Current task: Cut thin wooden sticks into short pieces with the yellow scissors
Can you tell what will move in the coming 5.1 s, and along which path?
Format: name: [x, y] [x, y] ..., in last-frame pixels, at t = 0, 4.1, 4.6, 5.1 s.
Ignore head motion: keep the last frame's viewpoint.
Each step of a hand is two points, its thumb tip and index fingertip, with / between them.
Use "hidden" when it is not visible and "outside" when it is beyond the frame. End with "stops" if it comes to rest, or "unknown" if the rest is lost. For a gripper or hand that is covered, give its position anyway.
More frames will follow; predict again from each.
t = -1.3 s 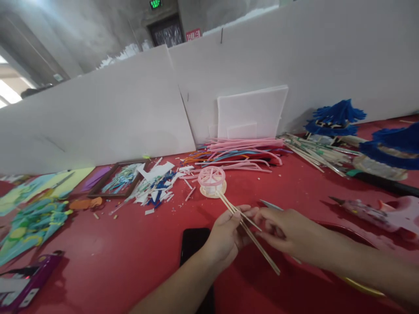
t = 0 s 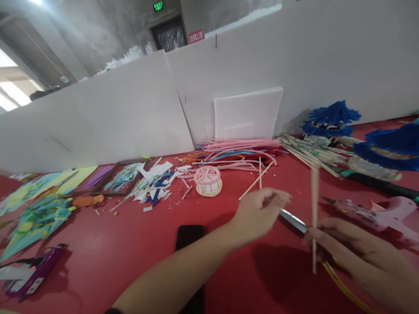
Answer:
scissors with yellow and red handles: [314, 238] hidden [306, 223] [302, 229]
thin wooden stick: [315, 220] [255, 190] [265, 175] [259, 180]
left hand: [281, 196]/[287, 200] [253, 208]/[251, 210] [248, 204]/[247, 196] [249, 203]/[244, 206]

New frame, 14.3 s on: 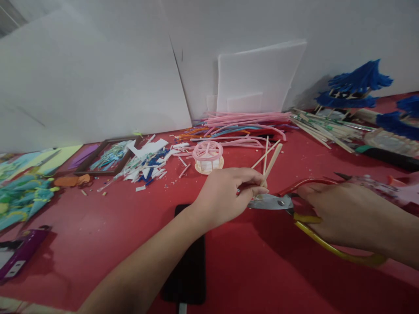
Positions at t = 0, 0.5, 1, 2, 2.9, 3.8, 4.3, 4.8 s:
scissors with yellow and red handles: [288, 205] [286, 203] [284, 203] [283, 205] hidden [294, 206] [292, 207] [297, 207]
thin wooden stick: [268, 172] [269, 174] [267, 174] [262, 179] [286, 171] [314, 166] [315, 169] [322, 168]
left hand: [261, 188]/[263, 198] [254, 189]/[264, 203] [252, 189]/[264, 199] [255, 193]/[267, 198] [256, 191]/[258, 194] [262, 203]/[264, 205] stops

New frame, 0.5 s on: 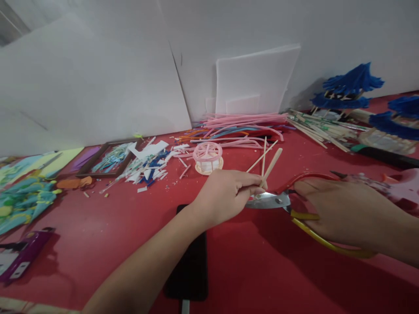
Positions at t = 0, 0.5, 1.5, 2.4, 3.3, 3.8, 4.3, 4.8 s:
scissors with yellow and red handles: [285, 202] [284, 202] [283, 204] hidden [293, 205] stops
thin wooden stick: [267, 174] [265, 174] [261, 179] [284, 170] [310, 166] [311, 169] [317, 168] [318, 173]
left hand: [253, 189]/[263, 202] [251, 188]/[263, 198] [254, 193]/[266, 197] [256, 191]/[258, 193] [262, 202]/[264, 204] [260, 205]/[268, 201] stops

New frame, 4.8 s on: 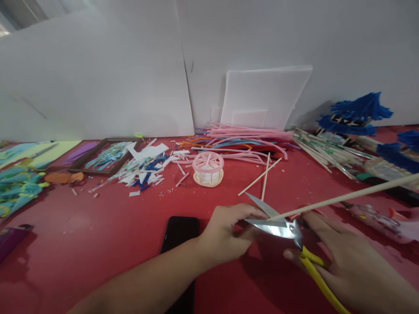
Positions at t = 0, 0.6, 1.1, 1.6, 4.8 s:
scissors with yellow and red handles: [296, 233] [294, 235] [295, 240] [293, 243] hidden
thin wooden stick: [327, 202] [325, 198] [328, 213] [330, 226] [267, 177]
left hand: [263, 229]/[271, 226] [265, 231]/[270, 231] [258, 242]/[268, 256] [255, 245]/[276, 251] [247, 212]/[247, 227]
right hand: [287, 239]/[292, 230] [300, 243]/[296, 242] [294, 242]/[288, 231] [291, 248]/[284, 229] unknown

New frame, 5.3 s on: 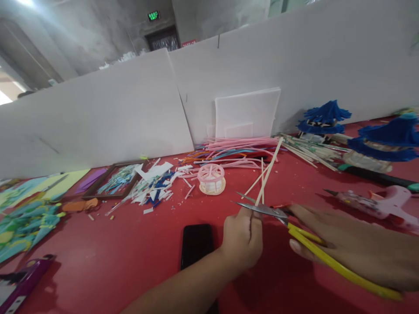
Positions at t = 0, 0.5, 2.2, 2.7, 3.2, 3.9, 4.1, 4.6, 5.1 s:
scissors with yellow and red handles: [285, 218] [301, 231] hidden [312, 210] [305, 206] stops
thin wooden stick: [266, 179] [322, 199] [270, 177] [282, 188] [293, 220] [308, 223] [308, 221] [311, 220] [309, 216]
left hand: [256, 212]/[257, 225] [269, 234]/[280, 231] [252, 208]/[254, 221] [257, 215]/[254, 224] [260, 228]/[260, 230] [260, 233]/[259, 233] [258, 232]/[259, 231] [254, 231]/[258, 229] [233, 204]/[240, 204]
right hand: [283, 237]/[291, 238] [308, 256]/[293, 213] unknown

